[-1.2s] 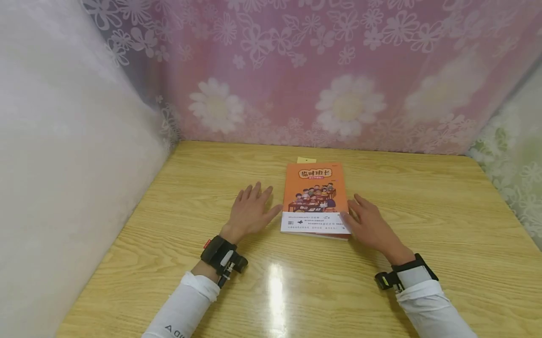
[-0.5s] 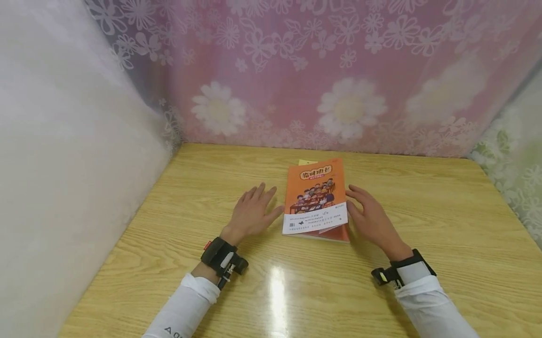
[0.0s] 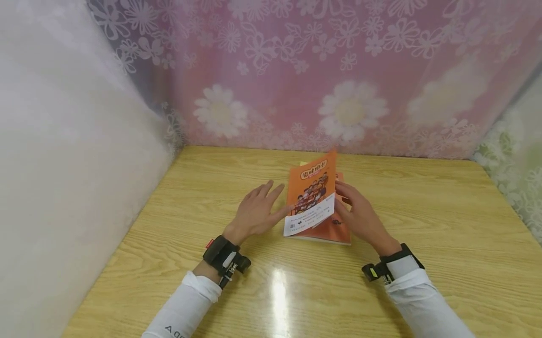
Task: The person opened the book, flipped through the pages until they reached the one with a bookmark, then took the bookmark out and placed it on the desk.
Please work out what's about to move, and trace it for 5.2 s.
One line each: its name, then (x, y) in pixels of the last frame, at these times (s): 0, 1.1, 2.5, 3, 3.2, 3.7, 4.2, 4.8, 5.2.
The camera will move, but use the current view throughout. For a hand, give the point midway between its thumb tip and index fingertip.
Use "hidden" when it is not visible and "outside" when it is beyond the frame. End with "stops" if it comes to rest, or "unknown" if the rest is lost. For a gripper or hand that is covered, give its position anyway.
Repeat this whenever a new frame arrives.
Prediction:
orange paperback book: (316, 201) (315, 202) (300, 201) (297, 202) stops
left hand: (290, 196) (304, 190) (270, 201) (272, 205) (269, 204) (274, 206) (280, 207) (299, 212) (305, 208)
right hand: (333, 192) (305, 187) (331, 199) (338, 203) (338, 210) (339, 218) (337, 215) (334, 205) (328, 198)

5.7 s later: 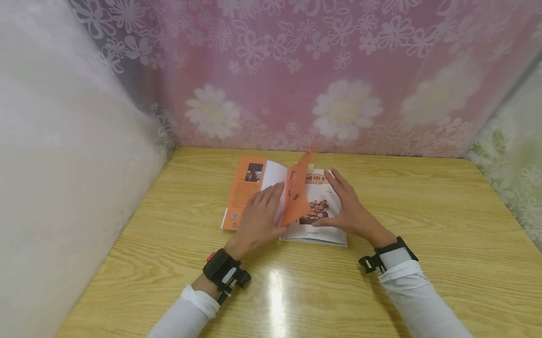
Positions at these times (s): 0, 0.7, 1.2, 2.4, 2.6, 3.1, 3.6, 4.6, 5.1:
left hand: (290, 205) (260, 194) (263, 207) (260, 212) (261, 213) (286, 213) (296, 215) (259, 193) (259, 206)

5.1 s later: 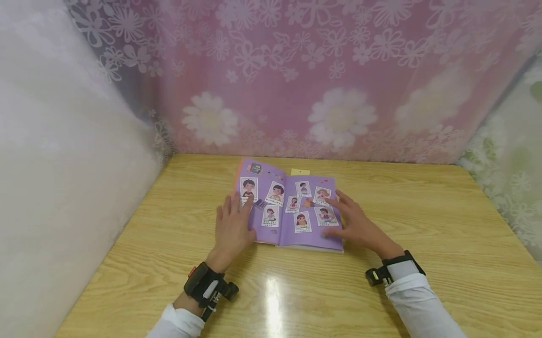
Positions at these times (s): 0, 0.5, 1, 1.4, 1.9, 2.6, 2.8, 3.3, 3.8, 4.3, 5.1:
left hand: (255, 212) (259, 221) (258, 221) (261, 223) (287, 226) (284, 216) (276, 210) (251, 206) (257, 215) (259, 223) (285, 224)
right hand: (328, 215) (328, 222) (329, 224) (328, 222) (326, 213) (323, 203) (325, 204) (327, 208) (328, 216) (331, 222) (327, 215)

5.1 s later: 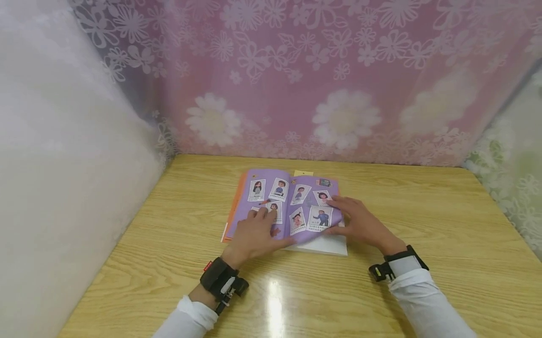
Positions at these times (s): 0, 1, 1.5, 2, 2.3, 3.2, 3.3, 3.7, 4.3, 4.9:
left hand: (288, 226) (278, 212) (258, 206) (268, 219) (267, 221) (282, 224) (289, 226) (298, 222) (277, 207) (262, 208)
right hand: (330, 217) (327, 211) (329, 216) (333, 223) (335, 225) (330, 215) (329, 213) (322, 209) (333, 203) (341, 210)

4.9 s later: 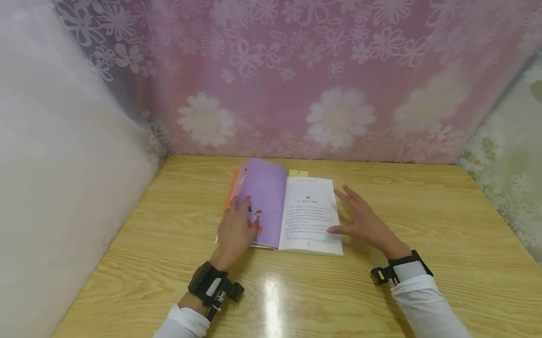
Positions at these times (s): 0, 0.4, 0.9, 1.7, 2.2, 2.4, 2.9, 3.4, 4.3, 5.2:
left hand: (257, 209) (262, 215) (267, 218) (290, 228) (285, 221) (275, 211) (253, 205) (257, 215) (278, 221) (292, 220)
right hand: (336, 210) (334, 219) (333, 225) (327, 216) (326, 206) (328, 207) (333, 212) (334, 220) (329, 225) (323, 210)

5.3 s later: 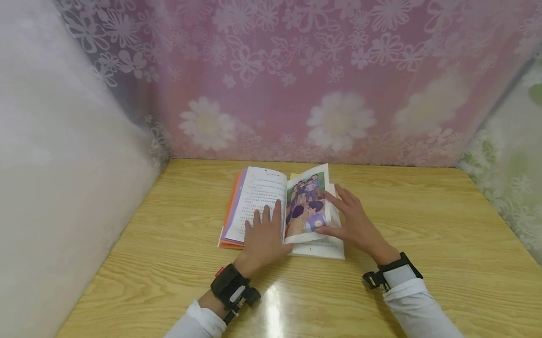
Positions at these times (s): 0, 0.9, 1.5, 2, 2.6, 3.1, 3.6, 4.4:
left hand: (289, 221) (254, 212) (266, 225) (284, 234) (296, 222) (275, 207) (257, 212) (264, 226)
right hand: (325, 211) (333, 223) (331, 229) (327, 223) (321, 210) (329, 213) (332, 220) (332, 230)

